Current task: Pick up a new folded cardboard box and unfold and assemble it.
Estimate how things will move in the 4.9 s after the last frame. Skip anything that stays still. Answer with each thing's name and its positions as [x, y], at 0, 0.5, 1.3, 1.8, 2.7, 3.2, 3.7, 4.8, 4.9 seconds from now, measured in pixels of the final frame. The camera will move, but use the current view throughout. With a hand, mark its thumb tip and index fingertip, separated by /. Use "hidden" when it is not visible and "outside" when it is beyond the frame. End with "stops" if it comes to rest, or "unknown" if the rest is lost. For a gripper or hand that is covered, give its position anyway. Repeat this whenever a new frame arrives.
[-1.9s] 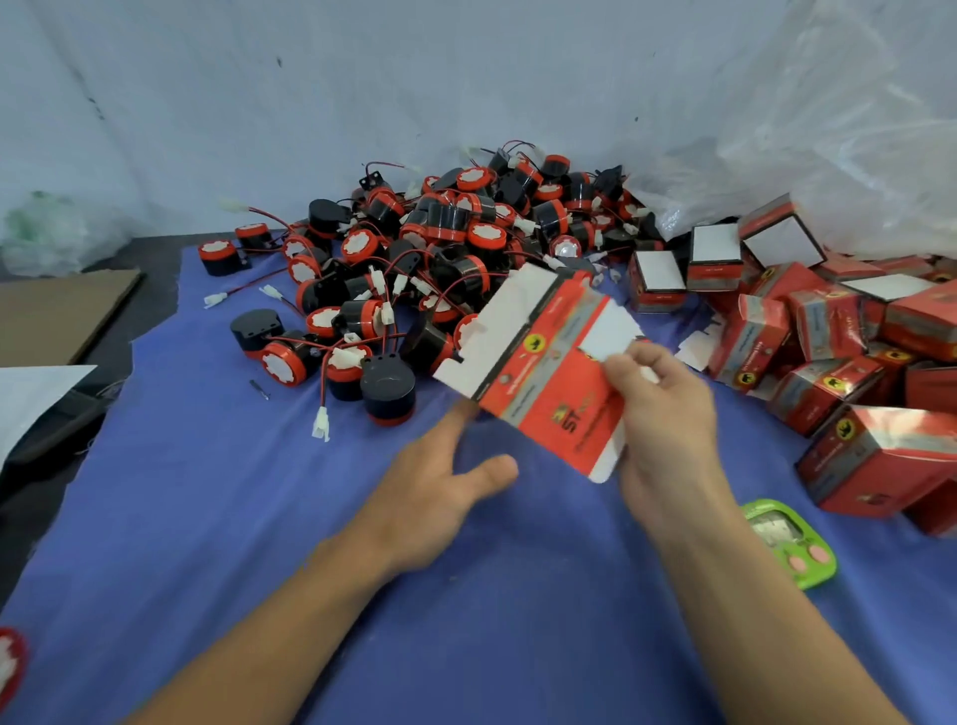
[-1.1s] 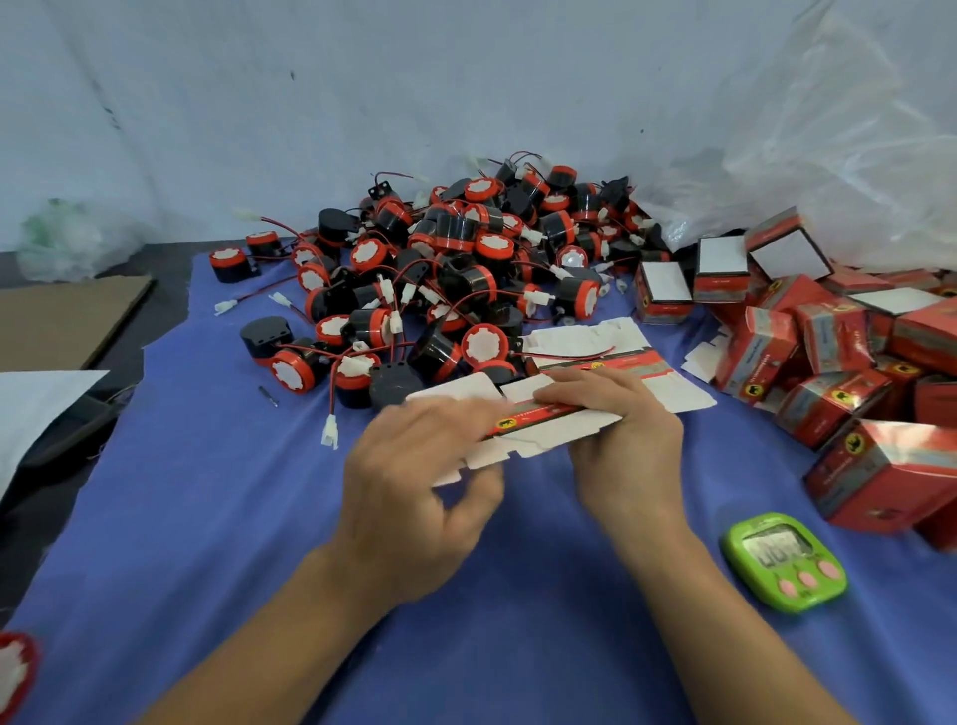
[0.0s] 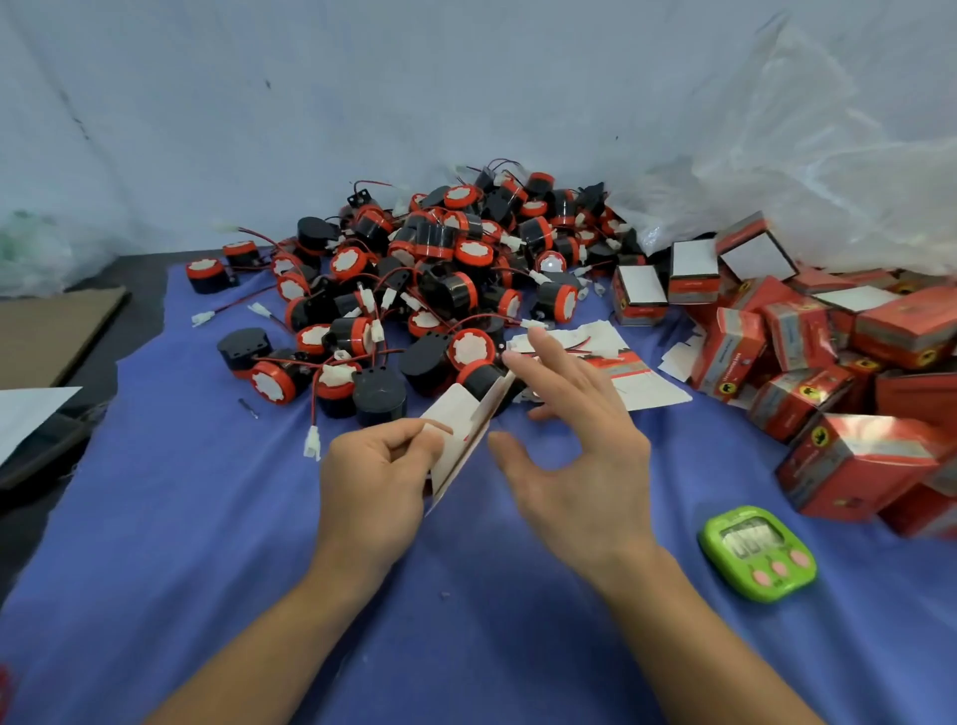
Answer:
red and white cardboard box: [465, 426] [462, 430] [465, 439] [466, 438] [479, 457] [462, 438] [458, 436] [462, 428] [452, 426]
left hand: [434, 423]/[455, 418] [422, 419]/[443, 418] [403, 417]/[435, 394] [401, 430]/[440, 418] [449, 441]/[462, 418] [435, 455]/[410, 383] [419, 427]/[460, 407] [438, 415]/[461, 390] [433, 414]/[451, 389]
right hand: [502, 428]/[503, 358] [483, 445]/[490, 438] [507, 408]/[522, 440] [492, 414]/[522, 372] [532, 440]/[500, 428] [476, 439]/[503, 416] [484, 437]/[474, 396] [491, 413]/[481, 374] [499, 411]/[475, 378]

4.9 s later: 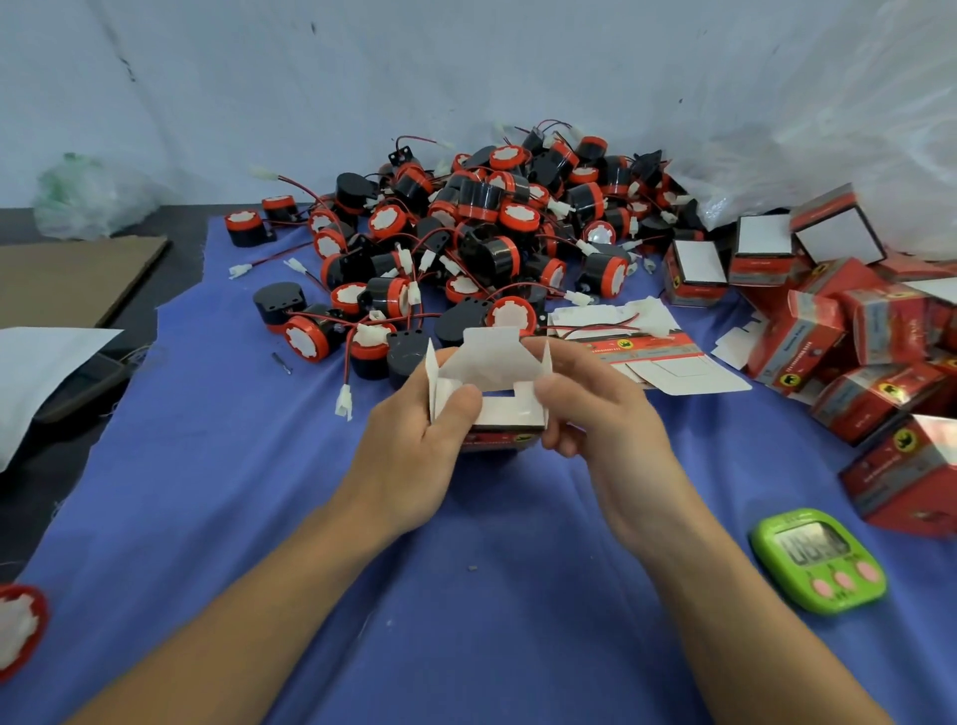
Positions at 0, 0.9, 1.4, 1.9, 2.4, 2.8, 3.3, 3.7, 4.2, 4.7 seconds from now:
red and white cardboard box: [490, 396] [495, 416] [505, 418] [513, 428] [515, 414] [517, 401] [514, 415] [513, 426] [507, 420] [503, 422]
left hand: [471, 381]/[491, 357] [434, 348]/[510, 359] [456, 363]/[507, 360] [483, 374]/[517, 385] [476, 412]/[522, 367] [489, 393]/[501, 319] [481, 401]/[470, 347] [484, 416]/[517, 397] [479, 392]/[514, 382] [476, 410]/[507, 381]
right hand: [543, 383]/[519, 347] [536, 385]/[516, 382] [533, 390]/[515, 387] [544, 392]/[528, 406] [551, 378]/[535, 383] [552, 371]/[535, 383] [544, 380]/[521, 376] [557, 415]/[525, 393] [531, 399]/[518, 374] [518, 414]/[513, 387]

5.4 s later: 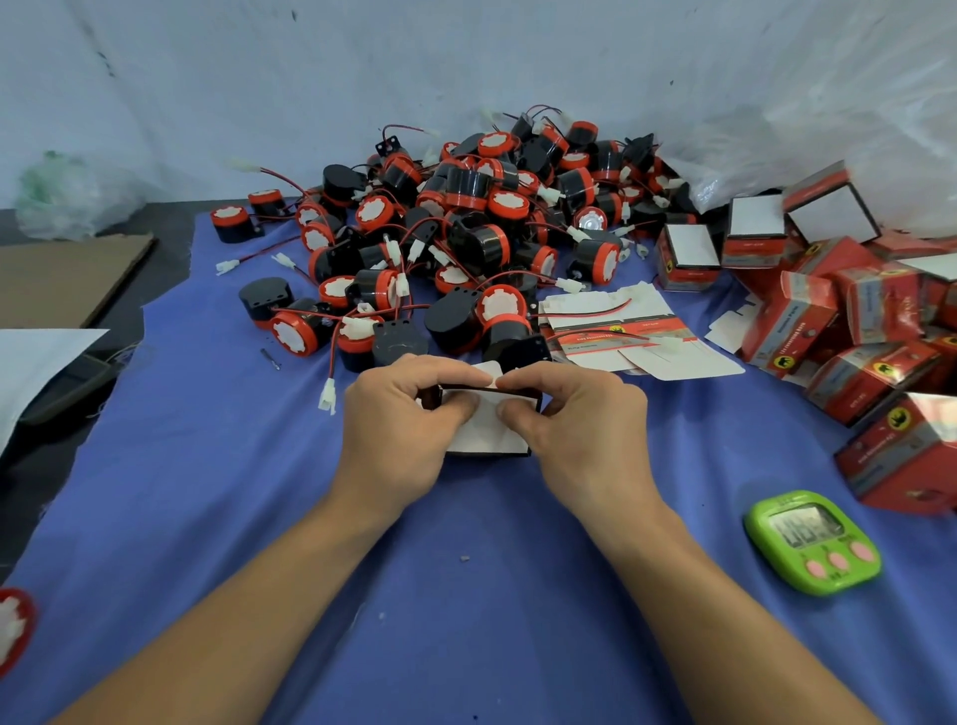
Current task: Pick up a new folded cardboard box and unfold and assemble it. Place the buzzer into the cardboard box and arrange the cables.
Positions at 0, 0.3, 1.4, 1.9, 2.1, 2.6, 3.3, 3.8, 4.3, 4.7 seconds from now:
red and white cardboard box: [487, 417] [488, 419] [482, 432] [482, 390] [478, 387] [472, 387] [480, 402] [492, 404] [483, 415] [479, 419]
red and black buzzer with cable: [513, 342] [513, 342] [513, 342] [513, 342] [513, 342] [513, 342] [513, 342] [500, 328] [559, 410] [556, 428]
left hand: [469, 392]/[489, 368] [470, 391]/[490, 368] [482, 387]/[496, 358] [473, 401]/[473, 407] [477, 428]/[481, 422] [476, 442]/[477, 436] [430, 370]/[394, 299] [433, 367]/[446, 330] [431, 366]/[431, 362] [425, 365]/[447, 351]
right hand: [503, 404]/[495, 382] [499, 407]/[495, 383] [493, 411]/[484, 364] [539, 427]/[497, 415] [524, 438]/[493, 413] [527, 444]/[495, 428] [556, 410]/[515, 379] [536, 342]/[525, 338] [627, 441]/[599, 429] [566, 458]/[548, 388]

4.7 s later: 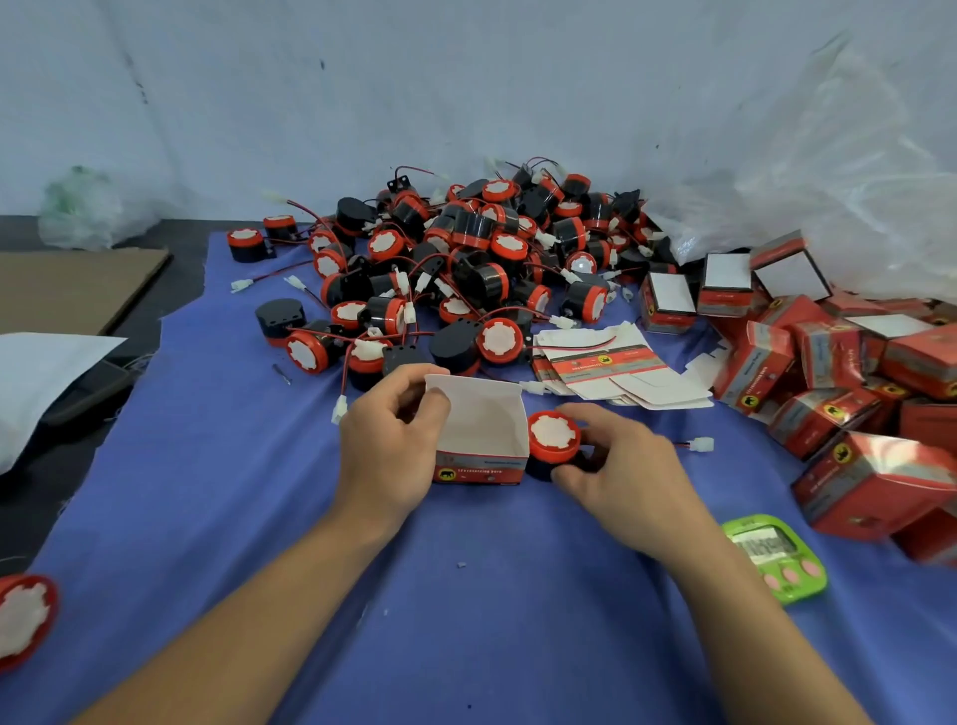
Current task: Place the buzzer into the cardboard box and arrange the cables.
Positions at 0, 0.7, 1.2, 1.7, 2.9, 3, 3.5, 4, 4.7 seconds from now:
red and white cardboard box: [480, 438] [491, 461] [489, 444] [501, 442] [494, 435] [497, 436] [505, 442] stops
red and black buzzer with cable: [553, 444] [485, 413] [481, 436] [489, 439] [484, 433] [489, 435] stops
left hand: [434, 387]/[455, 376] [438, 383]/[477, 370] [471, 410]/[487, 360] [498, 426]/[496, 381] [498, 420]/[496, 387] [499, 425]/[495, 388] [500, 427]/[510, 386] [501, 425]/[514, 391] [498, 423]/[498, 389]
right hand: [555, 478]/[541, 413] [495, 447]/[467, 366] [513, 422]/[494, 415] [600, 415]/[570, 385] [534, 438]/[511, 444] [543, 434]/[515, 439] [553, 447]/[529, 460] [534, 429]/[514, 426] [545, 424]/[538, 399]

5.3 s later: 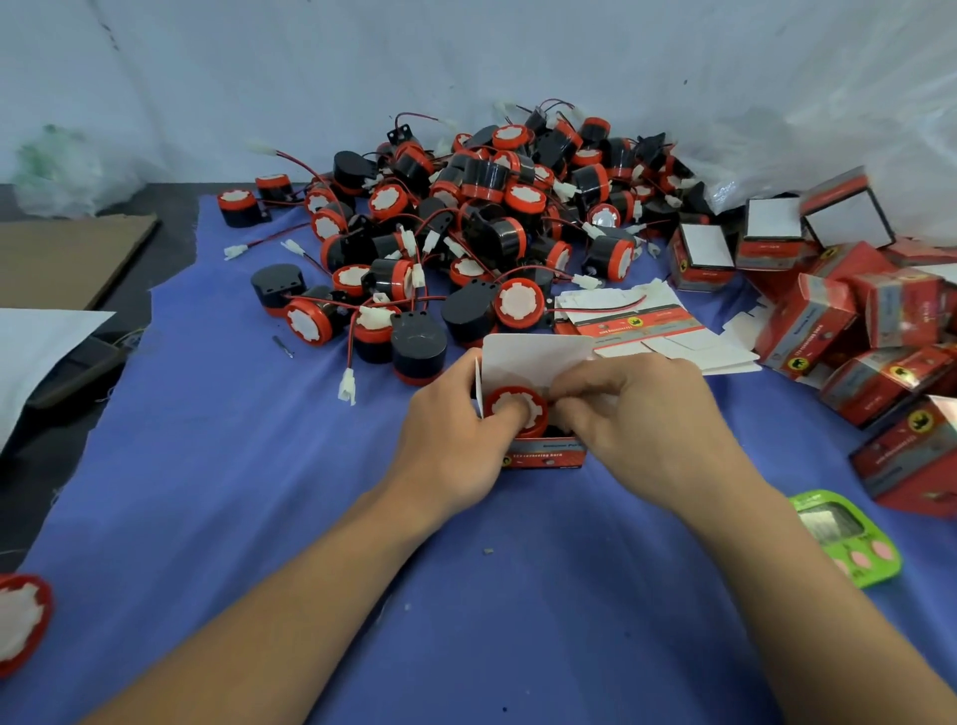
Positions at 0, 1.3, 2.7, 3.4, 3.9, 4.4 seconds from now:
red and white cardboard box: [532, 414] [530, 411] [529, 410] [525, 411] [542, 376] [543, 394]
left hand: [525, 398]/[527, 352] [520, 395]/[537, 354] [516, 393]/[521, 347] [518, 395]/[538, 355] [534, 402]/[550, 401] [552, 442]/[555, 415]
right hand: [571, 400]/[546, 397] [558, 385]/[562, 341] [537, 423]/[531, 362] [557, 384]/[557, 364] [561, 390]/[565, 415] [589, 331]/[579, 423]

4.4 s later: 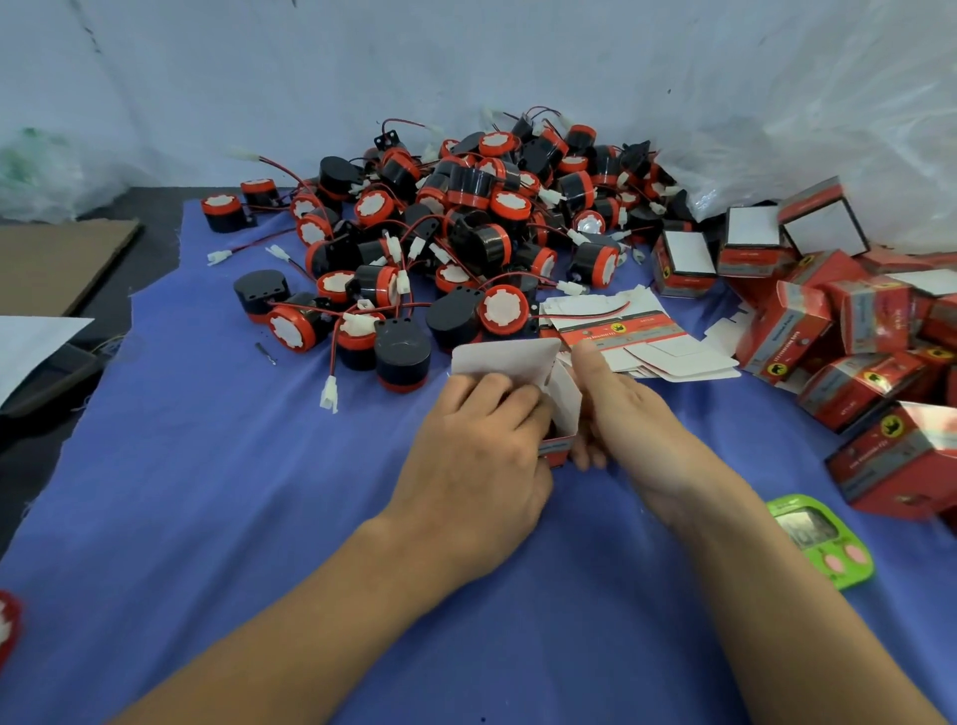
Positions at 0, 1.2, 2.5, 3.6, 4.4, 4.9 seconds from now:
red and white cardboard box: [526, 401] [523, 412] [518, 418] [523, 446] stops
left hand: [535, 448]/[539, 421] [491, 397]/[502, 378] [472, 373]/[494, 331] [489, 452]/[516, 403] [501, 442]/[513, 407] [503, 425]/[517, 410]
right hand: [571, 338]/[562, 429] [537, 403]/[523, 389] [537, 374]/[529, 395] [581, 436]/[525, 408] [544, 450]/[528, 406] [550, 431]/[526, 405]

